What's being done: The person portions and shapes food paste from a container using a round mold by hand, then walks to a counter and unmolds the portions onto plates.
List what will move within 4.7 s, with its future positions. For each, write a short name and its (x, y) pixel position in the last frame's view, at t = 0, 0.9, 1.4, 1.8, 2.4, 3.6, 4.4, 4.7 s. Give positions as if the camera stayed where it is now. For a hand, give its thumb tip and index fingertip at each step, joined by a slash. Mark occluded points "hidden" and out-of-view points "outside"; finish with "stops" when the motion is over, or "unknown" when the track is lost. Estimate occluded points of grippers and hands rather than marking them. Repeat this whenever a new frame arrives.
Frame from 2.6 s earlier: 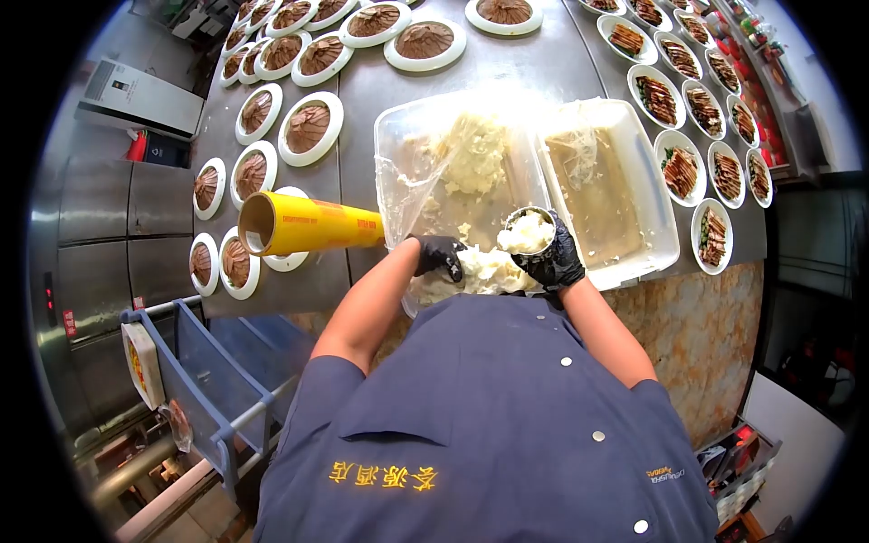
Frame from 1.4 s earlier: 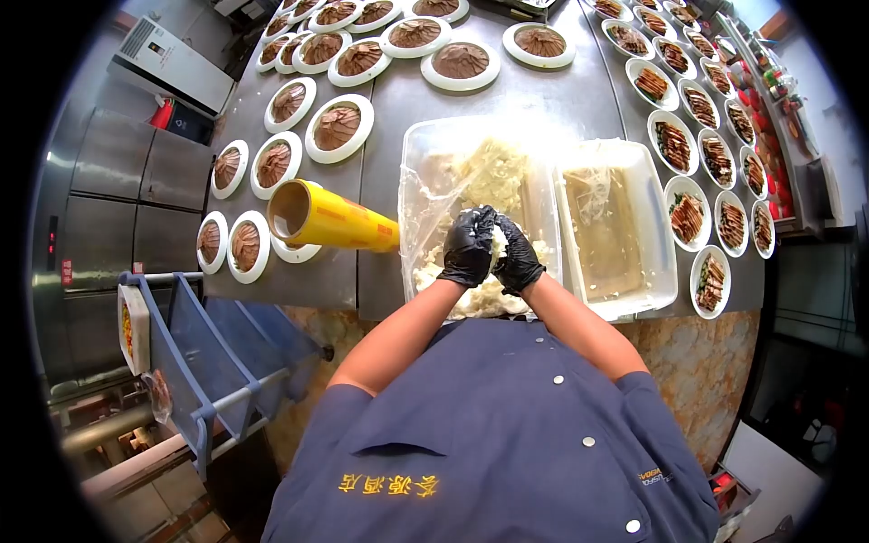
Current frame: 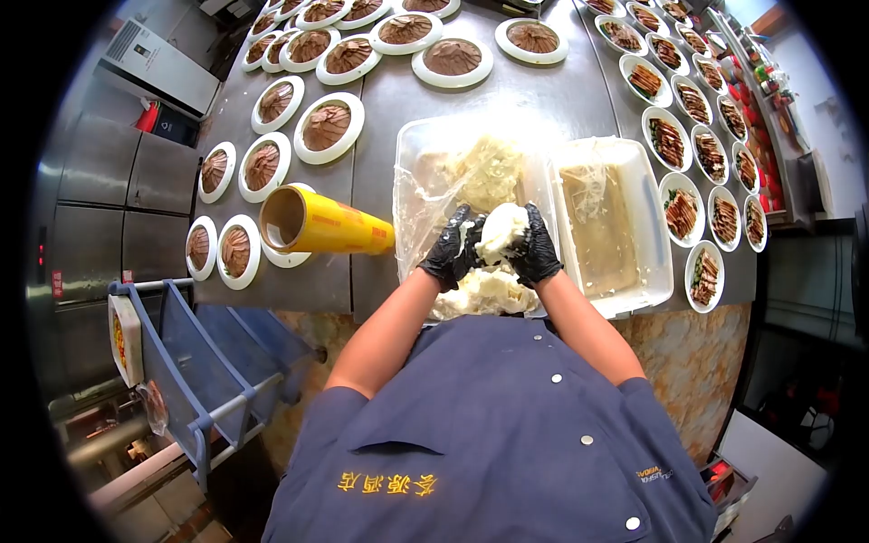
round metal mold: (512, 236) (498, 237) (506, 247) (518, 247) (522, 239) (505, 250) (495, 230) (493, 231)
portion of white food paste: (502, 231) (501, 242) (500, 248) (515, 242) (519, 234) (501, 251) (485, 230) (483, 228)
left hand: (477, 212)/(496, 208) (494, 223)/(491, 202) (488, 211)/(485, 197) (464, 215)/(476, 209) (476, 216)/(485, 201) (470, 194)/(477, 187) (502, 256)/(496, 217) (490, 245)/(504, 244)
right hand: (509, 219)/(502, 212) (496, 222)/(483, 212) (491, 257)/(491, 226) (497, 259)/(501, 233) (506, 246)/(507, 226) (495, 269)/(490, 233) (505, 223)/(494, 221) (495, 253)/(491, 213)

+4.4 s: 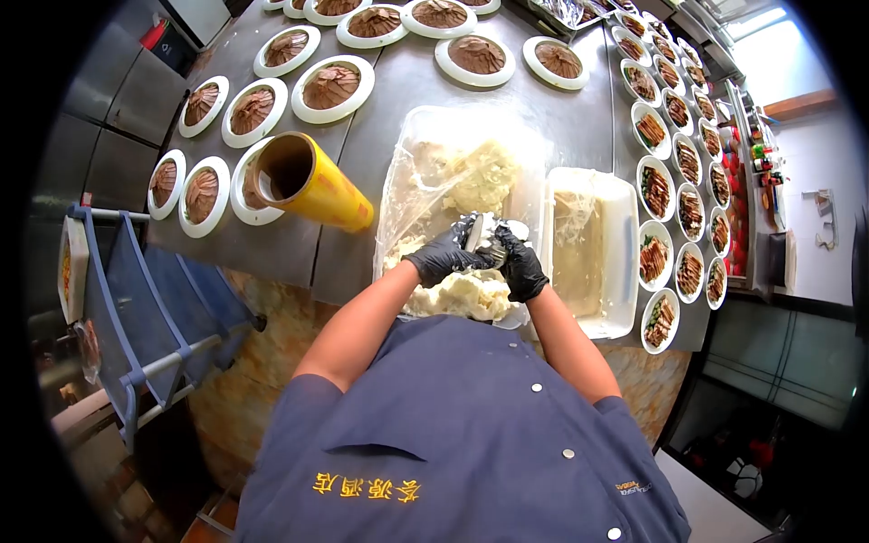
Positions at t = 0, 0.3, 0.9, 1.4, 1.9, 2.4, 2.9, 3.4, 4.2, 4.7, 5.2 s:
round metal mold: (486, 235) (491, 237) (496, 240) (501, 252) (506, 253) (494, 263) (496, 259) (494, 258) (512, 235) (494, 256) (494, 260)
portion of white food paste: (477, 233) (481, 232) (502, 232) (500, 249) (506, 248) (493, 263) (493, 259) (489, 257) (512, 223) (491, 253) (492, 259)
left hand: (492, 263)/(489, 223) (483, 249)/(493, 251) (497, 232)/(500, 211) (484, 215)/(491, 205) (487, 219)/(497, 189) (497, 197)/(494, 186) (490, 222)/(504, 201) (491, 220)/(509, 214) (476, 244)/(495, 212) (474, 190)/(476, 175) (466, 198)/(469, 185)
right hand: (497, 231)/(485, 226) (487, 258)/(494, 218) (494, 247)/(496, 222) (484, 275)/(496, 241) (488, 257)/(497, 231) (484, 274)/(487, 242) (482, 274)/(487, 238) (497, 251)/(490, 234) (532, 224)/(512, 211) (484, 275)/(489, 237) (484, 282)/(488, 242)

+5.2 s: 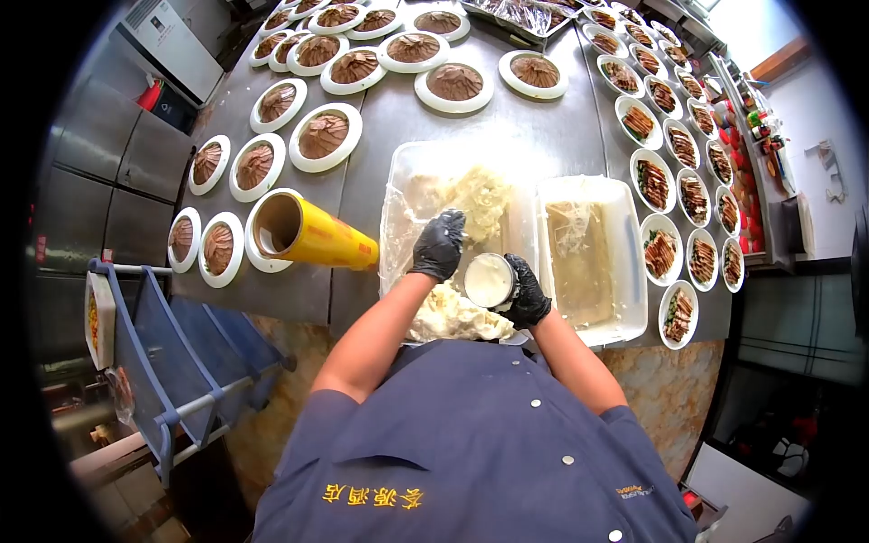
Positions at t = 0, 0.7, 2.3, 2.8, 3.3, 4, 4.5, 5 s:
round metal mold: (490, 281) (488, 272) (512, 274) (504, 297) (606, 341) (678, 495) (681, 520) outside
portion of white food paste: (487, 280) (483, 264) (513, 263) (501, 289) (610, 334) (683, 492) (684, 520) outside
left hand: (457, 225)/(458, 212) (461, 227)/(494, 239) (493, 241)/(499, 223) (482, 228)/(493, 216) (599, 363)/(616, 316) (671, 516)/(684, 518) (702, 528)/(711, 529) (696, 451)/(700, 446)
right hand: (482, 303)/(482, 265) (481, 267)/(474, 247) (490, 274)/(488, 256) (483, 308)/(490, 279) (615, 339)/(615, 321) (679, 504)/(686, 493) (682, 524)/(687, 516) outside

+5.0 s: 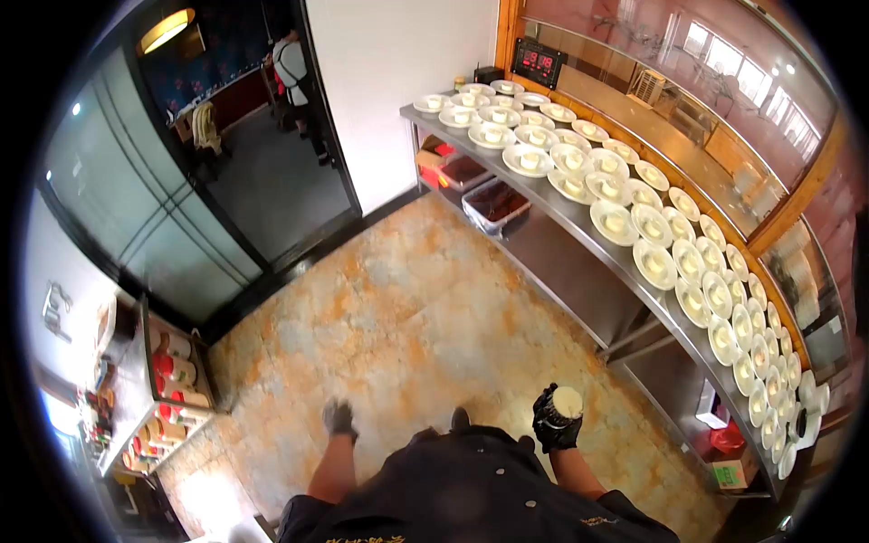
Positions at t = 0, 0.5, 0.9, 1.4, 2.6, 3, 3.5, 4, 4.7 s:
round metal mold: (565, 407) (486, 234) (499, 155) (479, 78) (532, 87) stops
portion of white food paste: (568, 402) (486, 224) (497, 144) (475, 69) hidden hidden hidden hidden hidden
left hand: (359, 428)/(349, 413) (335, 356)/(330, 355) (355, 183)/(361, 187) (355, 188)/(351, 189) (368, 135)/(379, 133) (373, 130)/(380, 129) (374, 129)/(377, 128) (372, 134)/(370, 133) (382, 133)/(379, 132)
right hand: (577, 398)/(554, 385) (498, 226)/(475, 217) (508, 149)/(493, 144) (482, 75)/(481, 78) (525, 88)/(535, 85) stops

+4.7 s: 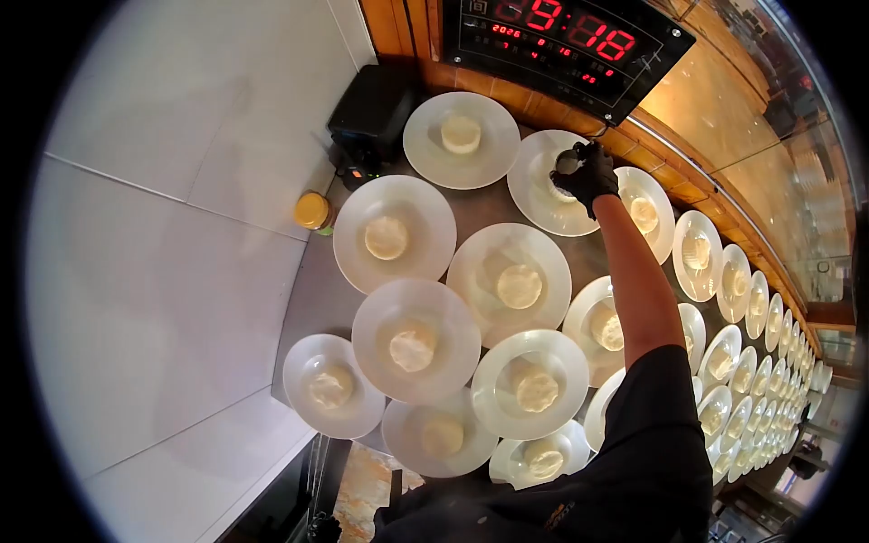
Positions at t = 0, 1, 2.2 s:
round metal mold: (569, 171) (667, 275) outside
left hand: (333, 506)/(329, 508) (328, 494)/(327, 491) outside
right hand: (555, 177)/(584, 148) (704, 282)/(682, 247) outside

